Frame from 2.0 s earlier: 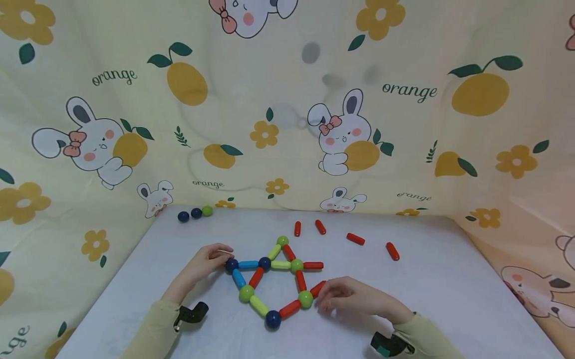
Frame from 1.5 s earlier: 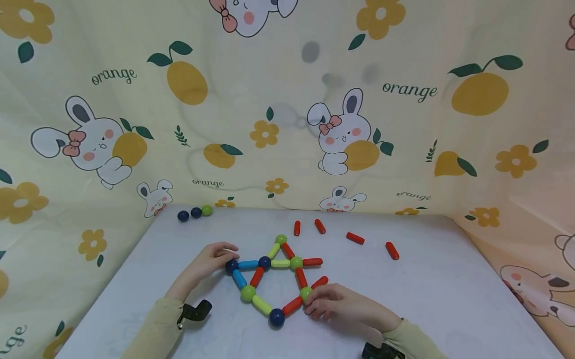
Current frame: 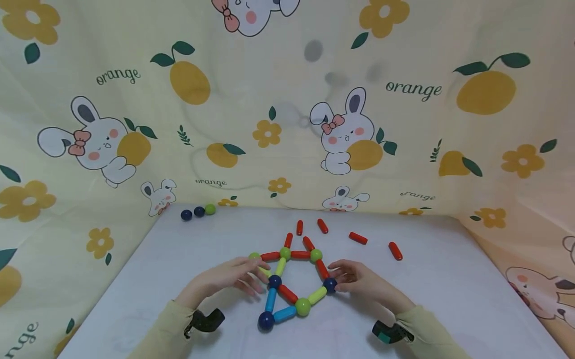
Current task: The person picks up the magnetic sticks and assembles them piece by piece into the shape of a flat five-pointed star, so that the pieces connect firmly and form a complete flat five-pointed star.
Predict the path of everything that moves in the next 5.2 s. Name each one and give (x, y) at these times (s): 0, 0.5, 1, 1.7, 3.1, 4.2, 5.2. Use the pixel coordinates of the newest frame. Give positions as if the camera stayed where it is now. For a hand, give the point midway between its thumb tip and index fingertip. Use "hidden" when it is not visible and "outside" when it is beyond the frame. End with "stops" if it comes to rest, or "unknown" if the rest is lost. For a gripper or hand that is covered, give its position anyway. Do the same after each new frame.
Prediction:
magnetic stick-and-ball star assembly: (295, 279) (295, 279) (296, 281) (311, 283) stops
dark blue magnetic ball: (187, 215) (187, 215) (187, 215) (187, 215) (187, 215) (189, 216) (199, 224)
left hand: (270, 265) (262, 238) (262, 245) (272, 273) (183, 197) (184, 203) (206, 223)
right hand: (335, 276) (335, 280) (335, 276) (346, 257) stops

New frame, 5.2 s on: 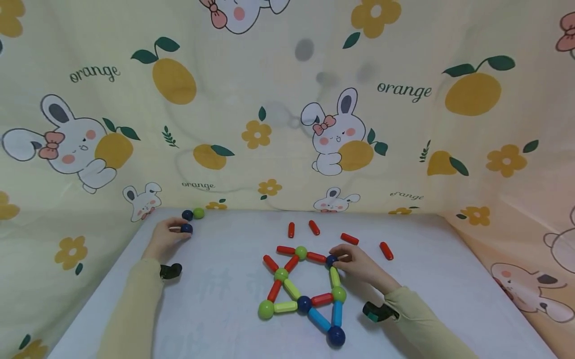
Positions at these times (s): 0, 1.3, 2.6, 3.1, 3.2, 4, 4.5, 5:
dark blue magnetic ball: (187, 228) (251, 244) (262, 251) (262, 250) (262, 251) (267, 248) stops
left hand: (194, 227) (257, 241) (267, 248) (268, 248) (268, 248) (270, 244) (273, 240) (269, 257)
right hand: (337, 257) (337, 258) (313, 235) (298, 237) (296, 238) (293, 246) (294, 244) (301, 244)

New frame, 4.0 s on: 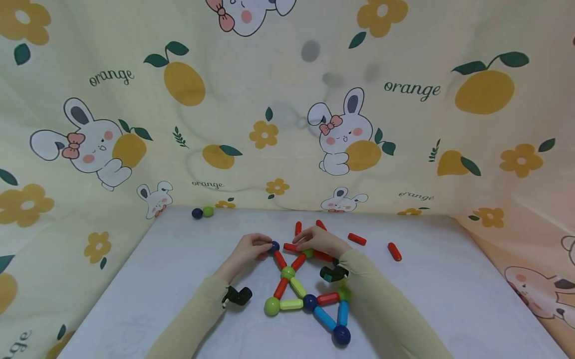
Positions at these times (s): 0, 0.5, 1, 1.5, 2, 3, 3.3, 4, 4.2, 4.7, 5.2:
magnetic stick-and-ball star assembly: (311, 284) (310, 284) (311, 283) (311, 283) (303, 288) (271, 282) (275, 278) stops
dark blue magnetic ball: (274, 246) (278, 245) (277, 246) (277, 246) (286, 242) (305, 245) (311, 245) (307, 241) stops
left hand: (277, 243) (280, 239) (275, 255) (285, 296) (269, 285) (253, 248) (257, 244) (251, 275) (252, 277) (252, 282) (253, 284)
right hand: (300, 245) (300, 243) (307, 243) (310, 244) (315, 249) (312, 263) (315, 263) (328, 251) (338, 237) (326, 224) (327, 226)

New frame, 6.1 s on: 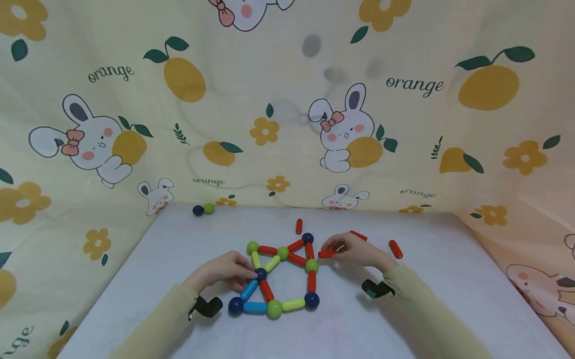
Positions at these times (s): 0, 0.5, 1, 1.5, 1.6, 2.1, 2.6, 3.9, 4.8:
red magnetic stick: (326, 254) (328, 264) (326, 268) (326, 268) (326, 268) (326, 268) (326, 267) (320, 261) (320, 261)
right hand: (332, 253) (332, 264) (331, 266) (331, 265) (331, 265) (331, 265) (331, 263) (301, 221) (302, 228)

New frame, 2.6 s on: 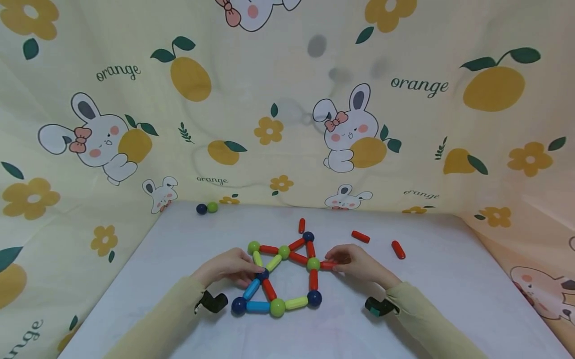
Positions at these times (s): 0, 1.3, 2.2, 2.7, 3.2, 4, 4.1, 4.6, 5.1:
red magnetic stick: (302, 225) (292, 222) (303, 228) (308, 227) (321, 222) (335, 271) (335, 274) (333, 279) (332, 278)
left hand: (267, 272) (260, 276) (260, 276) (263, 276) (264, 275) (268, 273) (268, 273) (268, 273) (257, 261)
right hand: (333, 262) (304, 220) (305, 228) (308, 231) (323, 225) (335, 274) (334, 277) (332, 282) (338, 277)

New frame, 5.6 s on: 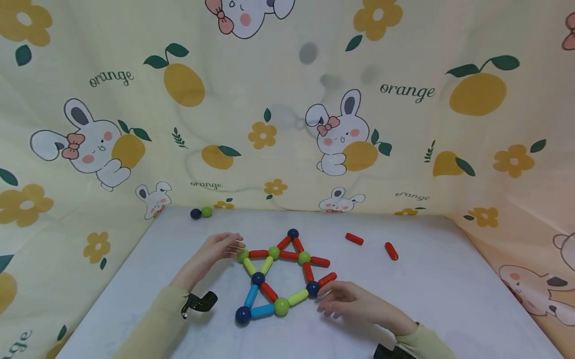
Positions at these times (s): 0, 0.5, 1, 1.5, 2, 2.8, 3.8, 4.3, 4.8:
magnetic stick-and-ball star assembly: (280, 276) (280, 277) (282, 275) (286, 272) (290, 273) (297, 275) stops
dark blue magnetic ball: (293, 233) (293, 233) (289, 233) (273, 231) (263, 236) (261, 244) (256, 251) (252, 255) (249, 274)
red magnetic stick: (320, 262) (320, 262) (319, 257) (310, 242) (300, 236) (297, 236) (291, 236) (287, 237) (273, 243)
red magnetic stick: (327, 279) (327, 279) (328, 273) (326, 253) (319, 240) (315, 236) (309, 235) (305, 233) (290, 234)
left hand: (246, 237) (248, 236) (248, 240) (249, 259) (254, 270) (264, 279) (261, 231) (258, 239) (251, 260)
right hand: (327, 299) (323, 298) (326, 291) (333, 269) (334, 258) (334, 285) (338, 284) (343, 280) (353, 270)

